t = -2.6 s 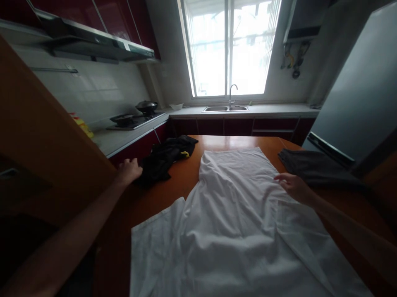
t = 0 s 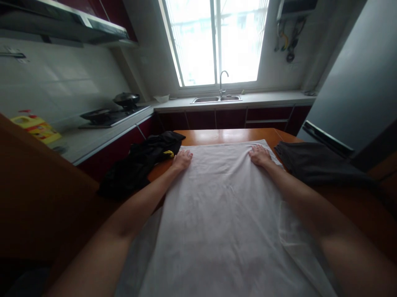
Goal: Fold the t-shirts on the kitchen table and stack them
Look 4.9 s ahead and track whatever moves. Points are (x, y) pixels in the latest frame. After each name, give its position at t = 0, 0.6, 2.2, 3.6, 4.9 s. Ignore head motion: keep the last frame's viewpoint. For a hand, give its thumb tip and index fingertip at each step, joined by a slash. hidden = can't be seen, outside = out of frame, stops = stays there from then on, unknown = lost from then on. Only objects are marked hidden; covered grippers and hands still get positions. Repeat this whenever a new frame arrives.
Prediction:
white t-shirt: (223, 213) (225, 208) (231, 241) (232, 233) (233, 277)
right hand: (250, 152)/(253, 147) (251, 145)/(253, 142) outside outside/(294, 293) (265, 295)/(259, 249)

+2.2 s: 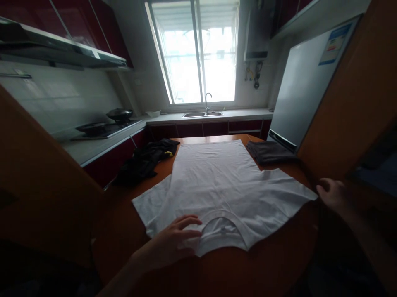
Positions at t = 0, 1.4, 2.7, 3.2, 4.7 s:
left hand: (195, 253)/(204, 240) (141, 214)/(133, 209) (194, 212)/(196, 193) (214, 203)/(212, 190) (196, 194)/(190, 184)
right hand: (315, 181)/(312, 178) (255, 221)/(251, 211) (234, 208)/(233, 194) (220, 193)/(222, 181) (223, 193)/(225, 184)

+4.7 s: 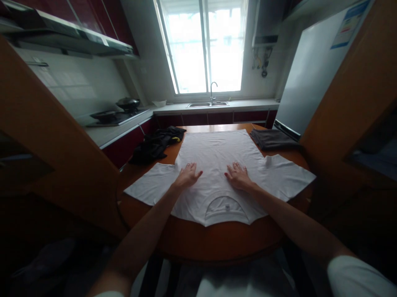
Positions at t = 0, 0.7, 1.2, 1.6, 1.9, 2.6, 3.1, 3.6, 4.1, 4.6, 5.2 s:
left hand: (202, 173)/(196, 165) (170, 164)/(169, 161) (139, 182)/(137, 180) (135, 192)/(129, 194) (134, 192)/(132, 192) (136, 184)/(134, 180) (193, 167)/(194, 158) (176, 166)/(178, 164) (187, 171)/(188, 166) (178, 171)/(183, 166) (176, 190)/(179, 182)

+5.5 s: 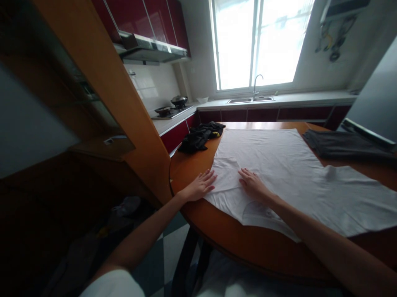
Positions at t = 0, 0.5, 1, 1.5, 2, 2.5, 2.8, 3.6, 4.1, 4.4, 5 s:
left hand: (215, 187)/(217, 176) (222, 160)/(221, 155) (226, 162)/(225, 155) (227, 164)/(226, 158) (211, 157)/(212, 156) (214, 158)/(214, 159) (215, 160)/(214, 160) (215, 160)/(214, 159) (221, 163)/(223, 158) (221, 162)/(223, 156) (224, 164)/(225, 158)
right hand: (241, 180)/(238, 172) (240, 181)/(237, 174) (239, 182)/(236, 175) (238, 183)/(236, 175) (239, 182)/(237, 173) (236, 158)/(234, 157) (232, 157)/(231, 157) (232, 157)/(232, 156) (228, 165)/(228, 158) stops

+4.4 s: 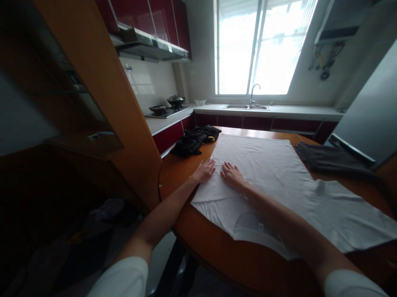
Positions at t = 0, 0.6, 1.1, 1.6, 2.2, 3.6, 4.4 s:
left hand: (215, 169)/(217, 162) (218, 171)/(220, 165) (220, 172)/(222, 166) (224, 174)/(225, 166) (214, 165)/(218, 160) (215, 165)/(216, 159) (214, 169)/(212, 162)
right hand: (221, 172)/(222, 164) (222, 170)/(223, 163) (226, 168)/(226, 162) (244, 174)/(241, 167) (229, 170)/(223, 161) (228, 169)/(223, 167) (200, 202)/(195, 188)

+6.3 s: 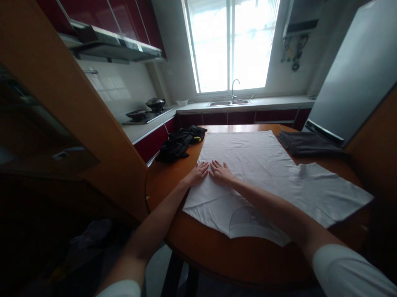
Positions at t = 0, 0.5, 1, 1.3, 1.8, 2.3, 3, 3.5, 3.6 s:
left hand: (207, 171)/(209, 165) (211, 168)/(211, 161) (216, 175)/(216, 165) (216, 178)/(218, 169) (216, 177)/(217, 168) (216, 177)/(217, 168) (225, 178)/(226, 167) (263, 190)/(267, 192) (265, 188)/(264, 191)
right hand: (209, 171)/(210, 163) (233, 175)/(232, 165) (336, 187)/(328, 181) (356, 194)/(350, 188) (352, 191)/(350, 191) (326, 172)/(323, 160) (315, 159)/(306, 157) (296, 159)/(290, 157) (297, 161)/(290, 158)

